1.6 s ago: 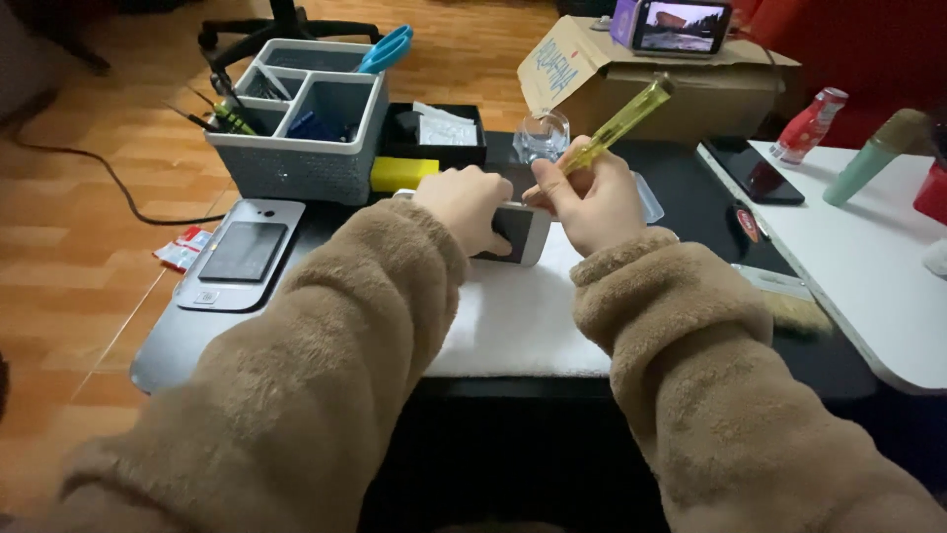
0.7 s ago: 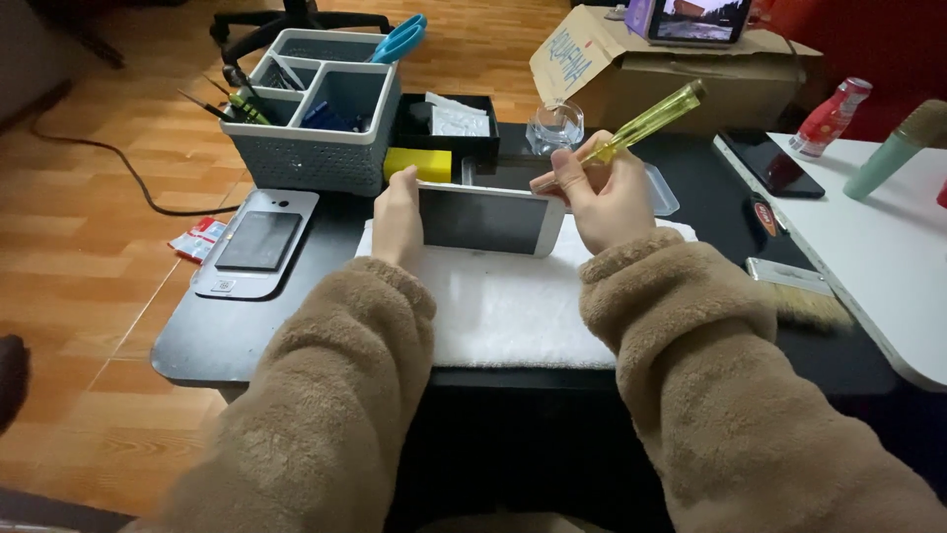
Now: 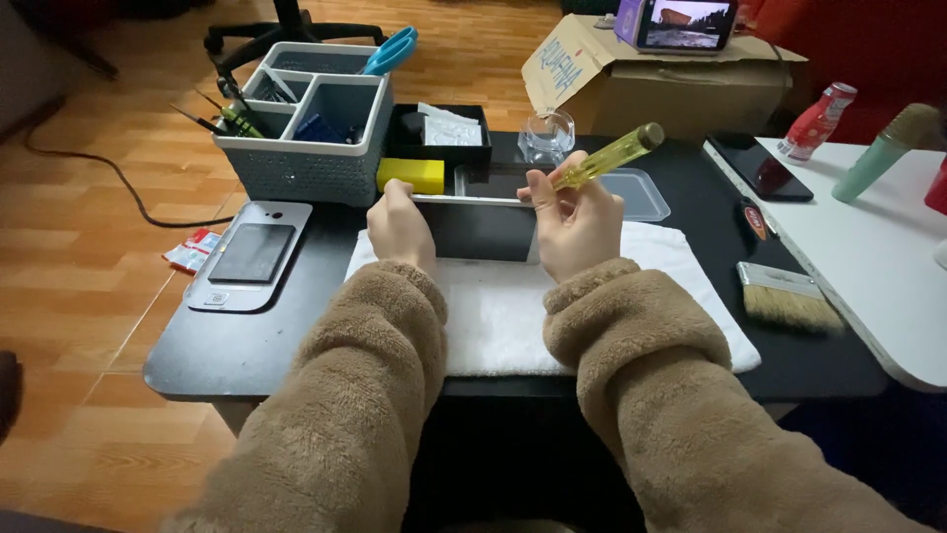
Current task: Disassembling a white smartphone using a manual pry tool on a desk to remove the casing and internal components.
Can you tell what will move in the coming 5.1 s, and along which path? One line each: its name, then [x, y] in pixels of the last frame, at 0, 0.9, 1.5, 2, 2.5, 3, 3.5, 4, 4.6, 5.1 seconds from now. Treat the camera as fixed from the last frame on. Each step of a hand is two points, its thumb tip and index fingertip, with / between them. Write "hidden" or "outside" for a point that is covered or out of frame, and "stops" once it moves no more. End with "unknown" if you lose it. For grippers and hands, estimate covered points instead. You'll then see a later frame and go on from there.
white smartphone: [472, 230] [525, 231] [558, 236] [558, 234] [546, 240] stops
yellow-handled screwdriver: [589, 169] [591, 135] [587, 131] [592, 129] [584, 138] [587, 134] [602, 145] [611, 153] [612, 154] [626, 173]
left hand: [405, 184]/[417, 187] [481, 209]/[482, 202] [531, 204]/[522, 207] [522, 203]/[521, 205] [512, 209]/[517, 215] [514, 196]/[519, 214] [524, 199]/[522, 215] [527, 201]/[527, 215] [528, 205]/[530, 215] [526, 208]/[529, 223]
right hand: [533, 171]/[542, 181] [514, 158]/[528, 172] [515, 152]/[528, 176] [518, 156]/[531, 173] [529, 163]/[540, 179] [530, 162]/[541, 181] [545, 160]/[553, 183] [553, 165]/[560, 177] [555, 164]/[570, 177] [569, 172]/[583, 200]

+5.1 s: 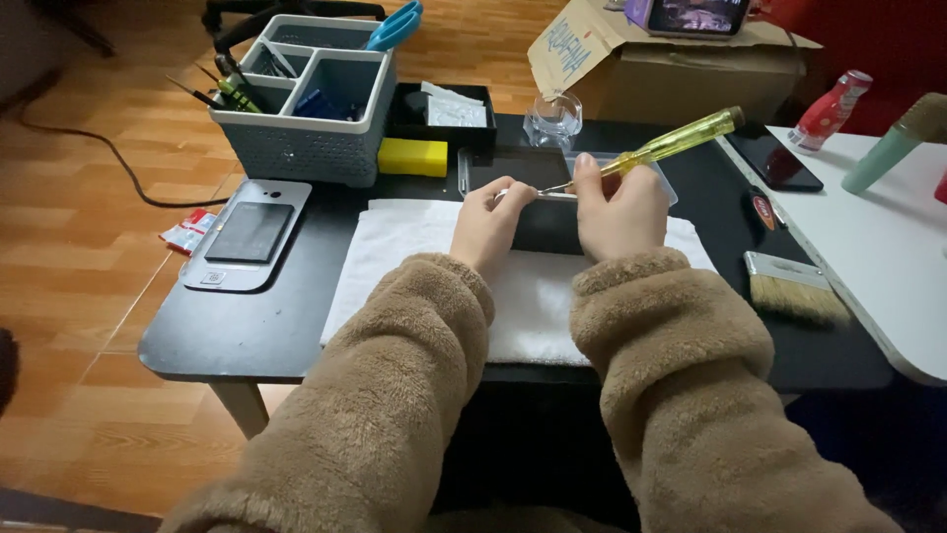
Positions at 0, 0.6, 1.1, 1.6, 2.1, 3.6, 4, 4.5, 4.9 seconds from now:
yellow-handled screwdriver: [636, 157] [640, 160] [645, 161] [649, 155] [658, 153] [621, 180] [639, 201] [674, 182] [674, 176]
left hand: [532, 192]/[535, 208] [537, 190]/[535, 210] [532, 189]/[535, 208] [536, 191]/[536, 210] [536, 189]/[535, 208] [540, 193]/[532, 211] [549, 184]/[537, 209] stops
right hand: [578, 155]/[591, 185] [581, 155]/[589, 196] [586, 153]/[593, 188] [591, 158]/[606, 180] [596, 158]/[608, 179] [576, 170]/[585, 184] [589, 178]/[597, 196] [616, 170]/[621, 188] [618, 161]/[617, 181]

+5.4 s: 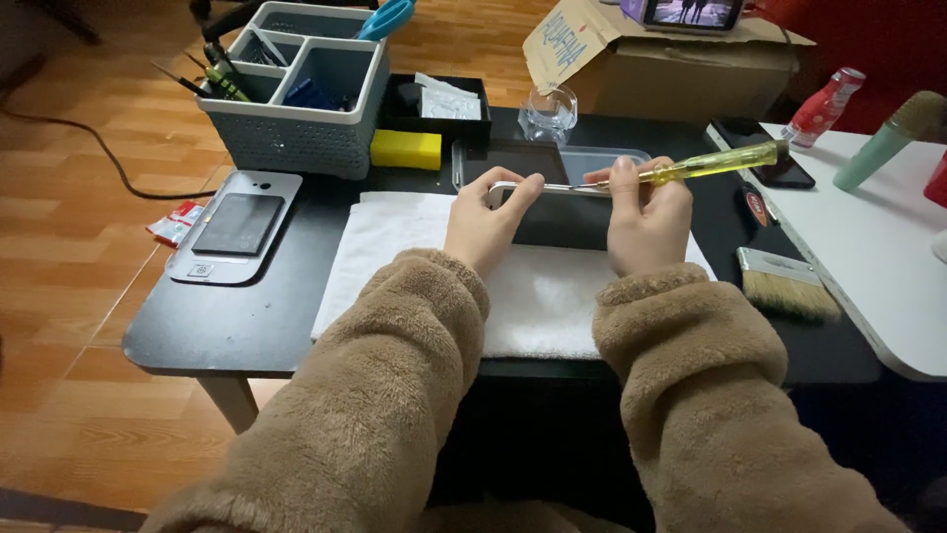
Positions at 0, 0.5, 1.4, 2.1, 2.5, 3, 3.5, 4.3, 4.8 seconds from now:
yellow-handled screwdriver: [675, 172] [697, 173] [709, 164] [722, 170] [734, 165] [725, 154] [744, 142] [759, 191] [748, 168]
right hand: [622, 157]/[614, 181] [640, 158]/[633, 176] [640, 158]/[645, 174] [671, 155]/[661, 163] [670, 169]/[668, 196] [669, 159]/[670, 188] [686, 161]/[668, 186] [699, 179]/[698, 187] [683, 157]/[680, 176]

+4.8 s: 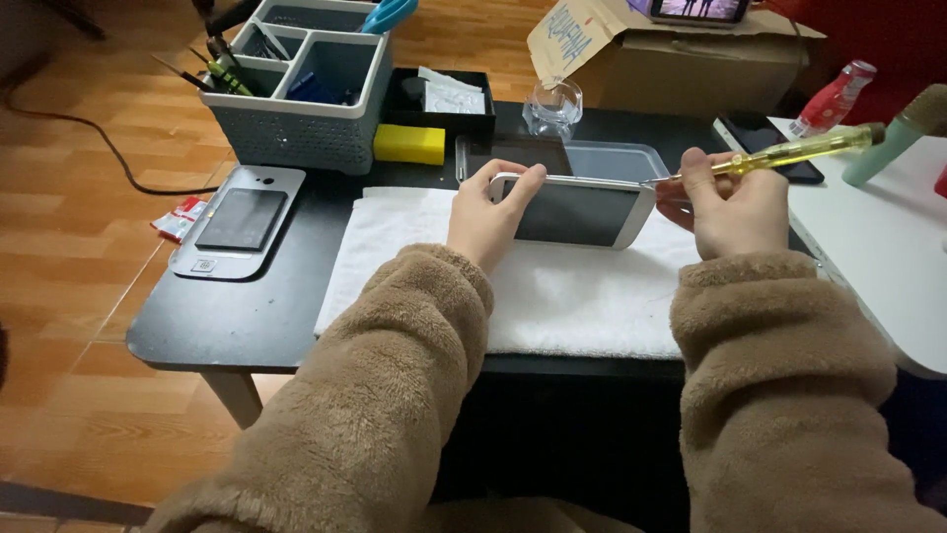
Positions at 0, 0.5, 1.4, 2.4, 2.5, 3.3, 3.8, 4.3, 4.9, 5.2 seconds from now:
white smartphone: [573, 210] [572, 212] [566, 210] [522, 203] [523, 204] [526, 206] stops
yellow-handled screwdriver: [756, 161] [750, 148] [746, 144] [703, 152] [704, 152] [698, 130] [688, 123] [618, 86] [696, 136] [693, 134]
left hand: [540, 168]/[535, 189] [541, 170]/[531, 192] [542, 169]/[525, 188] [486, 166]/[448, 150] [489, 169]/[439, 145] [518, 178]/[433, 147] [514, 178]/[437, 144] [513, 175]/[442, 145] [514, 183]/[439, 148] [514, 184]/[443, 150]
right hand: [690, 151]/[687, 170] [687, 153]/[678, 174] [686, 150]/[695, 162] [638, 148]/[641, 159] [635, 150]/[638, 161] [627, 139]/[630, 156] [626, 140]/[629, 156] [600, 132]/[603, 135] [641, 151]/[640, 169] [632, 150]/[636, 173]

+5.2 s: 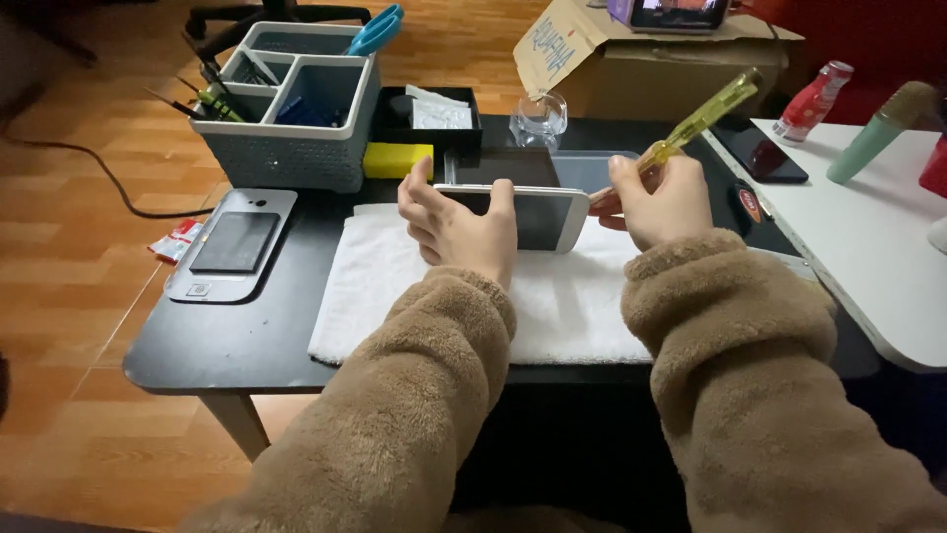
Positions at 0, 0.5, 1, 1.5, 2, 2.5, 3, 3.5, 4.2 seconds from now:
yellow-handled screwdriver: [673, 141] [659, 150] [650, 204] stops
left hand: [502, 196]/[431, 166] [504, 195]/[434, 166] [505, 193]/[433, 169] [503, 199]/[435, 166] [508, 196]/[507, 186] [533, 223]/[532, 192] [533, 233]/[535, 193] [529, 236]/[530, 195] [563, 208]/[540, 197]
right hand: [615, 158]/[621, 180] [606, 168]/[612, 192] [584, 213]/[599, 229] [574, 220]/[587, 233] [588, 219]/[591, 230] [588, 220]/[595, 231] [582, 216]/[590, 229] [583, 216]/[589, 231] [608, 206]/[615, 216]

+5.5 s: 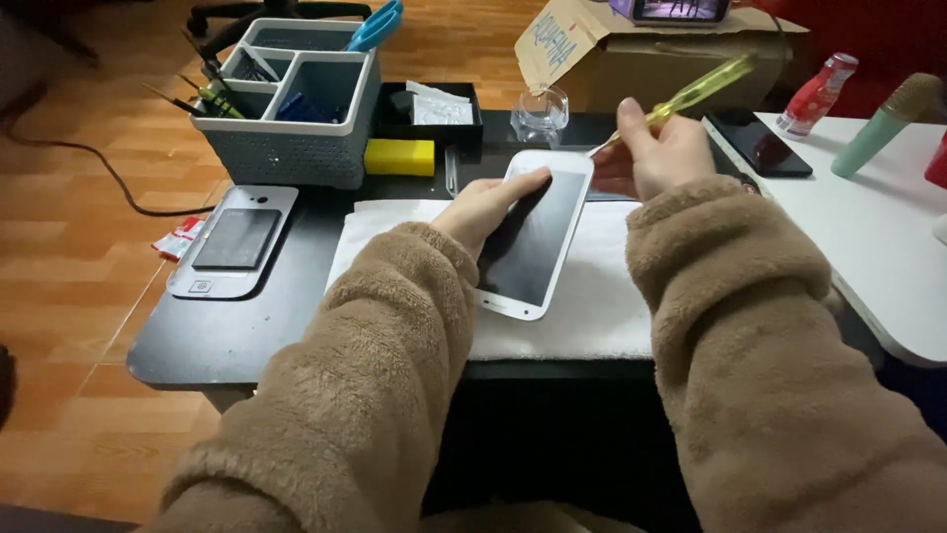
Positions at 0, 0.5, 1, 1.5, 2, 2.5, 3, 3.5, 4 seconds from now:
white smartphone: [533, 235] [532, 254] [531, 259] [528, 256] [533, 263] [532, 265] [527, 272] [523, 264] [522, 264]
yellow-handled screwdriver: [666, 110] [649, 158] [648, 164] [651, 166] [651, 177] [646, 175] [625, 169] [620, 159] [605, 158]
left hand: [550, 169]/[546, 197] [570, 203]/[549, 221] [564, 210]/[543, 225] [566, 210]/[535, 227] [573, 218]/[535, 225] [565, 219]/[535, 228] [570, 228]/[545, 240] [573, 220]/[556, 241] [573, 220]/[554, 241]
right hand: [625, 103]/[604, 147] [622, 151]/[610, 177] [615, 159]/[613, 188] [618, 152]/[609, 182] [631, 166]/[616, 193] [630, 169]/[610, 195] [601, 169]/[592, 217] [593, 158]/[581, 211] [587, 161]/[577, 209]

